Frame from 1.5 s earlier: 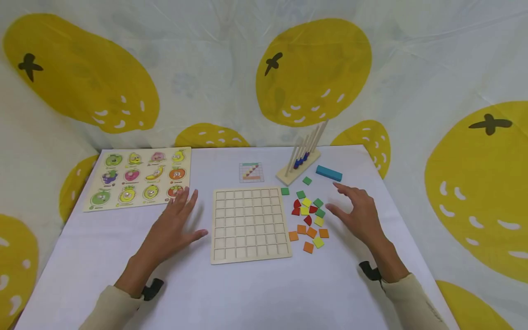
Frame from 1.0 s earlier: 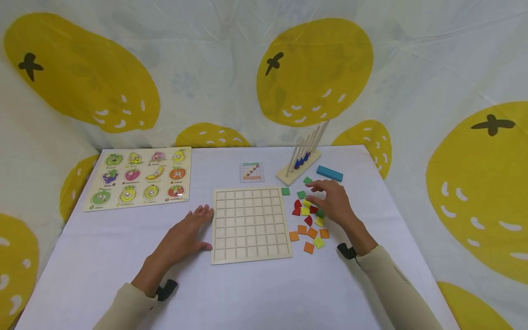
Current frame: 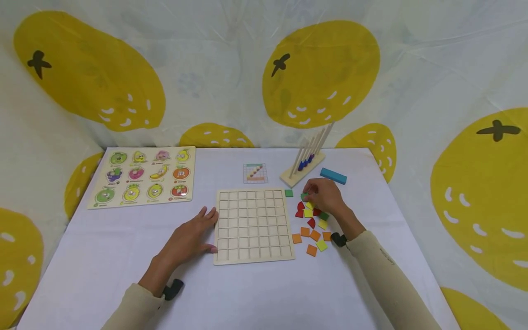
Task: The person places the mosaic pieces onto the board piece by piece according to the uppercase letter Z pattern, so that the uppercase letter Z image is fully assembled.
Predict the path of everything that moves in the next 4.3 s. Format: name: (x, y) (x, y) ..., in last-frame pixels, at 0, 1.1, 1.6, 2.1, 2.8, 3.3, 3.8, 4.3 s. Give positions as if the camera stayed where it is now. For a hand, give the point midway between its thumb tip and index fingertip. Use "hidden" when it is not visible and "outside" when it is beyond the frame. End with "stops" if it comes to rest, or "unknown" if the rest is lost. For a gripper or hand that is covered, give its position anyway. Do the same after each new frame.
green square tile: (304, 196) (270, 193) stops
green square tile: (289, 192) (289, 192) (289, 192) (289, 192) (288, 193) (289, 192) (267, 191) (261, 192)
right hand: (309, 196) (276, 192) (275, 193) (291, 187) (294, 193) (295, 191) (273, 190) (266, 192)

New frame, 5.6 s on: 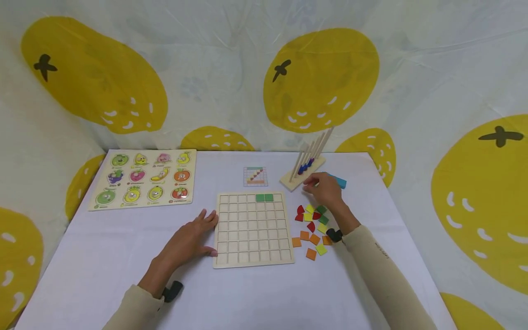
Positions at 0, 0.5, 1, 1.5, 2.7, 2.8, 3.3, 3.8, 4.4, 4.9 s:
green square tile: hidden (311, 187) (310, 188) (296, 193) (251, 197) stops
right hand: (310, 186) (320, 186) (317, 188) (303, 192) (256, 196) (256, 197) (262, 194) (294, 197) (330, 207) (327, 209)

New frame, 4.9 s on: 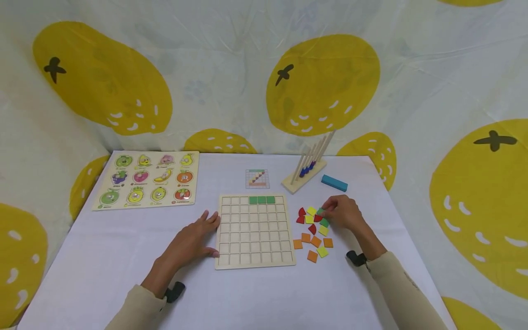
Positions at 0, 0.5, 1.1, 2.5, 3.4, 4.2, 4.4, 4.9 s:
green square tile: (322, 212) (313, 207) (279, 199) (244, 200) stops
right hand: (329, 212) (321, 207) (287, 199) (250, 199) (304, 204) (332, 221) stops

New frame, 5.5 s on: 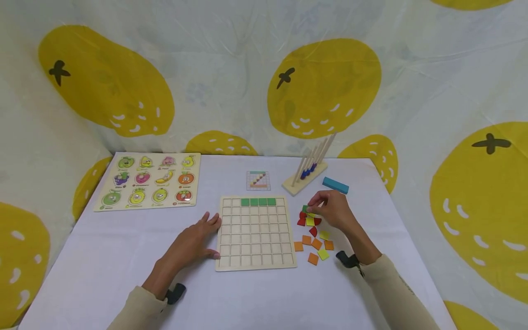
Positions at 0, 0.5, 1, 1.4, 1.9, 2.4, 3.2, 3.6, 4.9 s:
green square tile: (306, 209) (275, 200) (249, 199) (238, 201) stops
red quarter-circle tile: (318, 221) (318, 221) (318, 221) (318, 221) (318, 221) (318, 221) (318, 220) (318, 219) (287, 209)
right hand: (313, 208) (282, 200) (256, 198) (244, 200) (241, 200) (249, 202) (311, 212) (323, 219) (293, 211)

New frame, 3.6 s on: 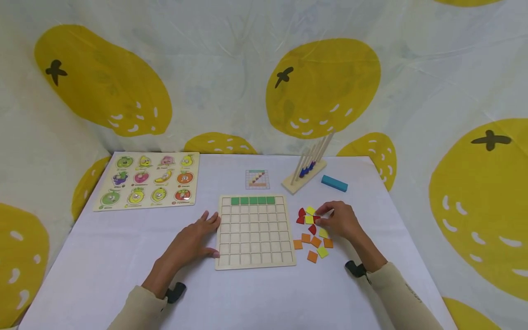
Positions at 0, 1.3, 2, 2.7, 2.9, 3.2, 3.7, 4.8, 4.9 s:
red quarter-circle tile: (317, 218) (285, 209) (271, 207) stops
yellow square tile: (310, 211) (310, 211) (310, 211) (310, 211) (310, 211) (310, 210) (308, 211) (286, 206) (282, 205)
right hand: (322, 218) (292, 210) (276, 207) (301, 203) (311, 206) (317, 210) (315, 210) (292, 204) (288, 203)

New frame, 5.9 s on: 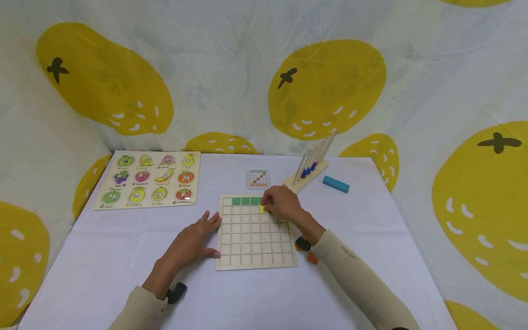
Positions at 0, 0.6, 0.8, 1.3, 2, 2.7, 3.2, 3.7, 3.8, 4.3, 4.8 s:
red quarter-circle tile: (302, 215) (302, 215) (302, 215) (301, 213) (292, 213) (266, 216) stops
right hand: (269, 208) (298, 206) (305, 210) (308, 215) (295, 213) (271, 216) (268, 218) (277, 211) (284, 208) (313, 218) (315, 226)

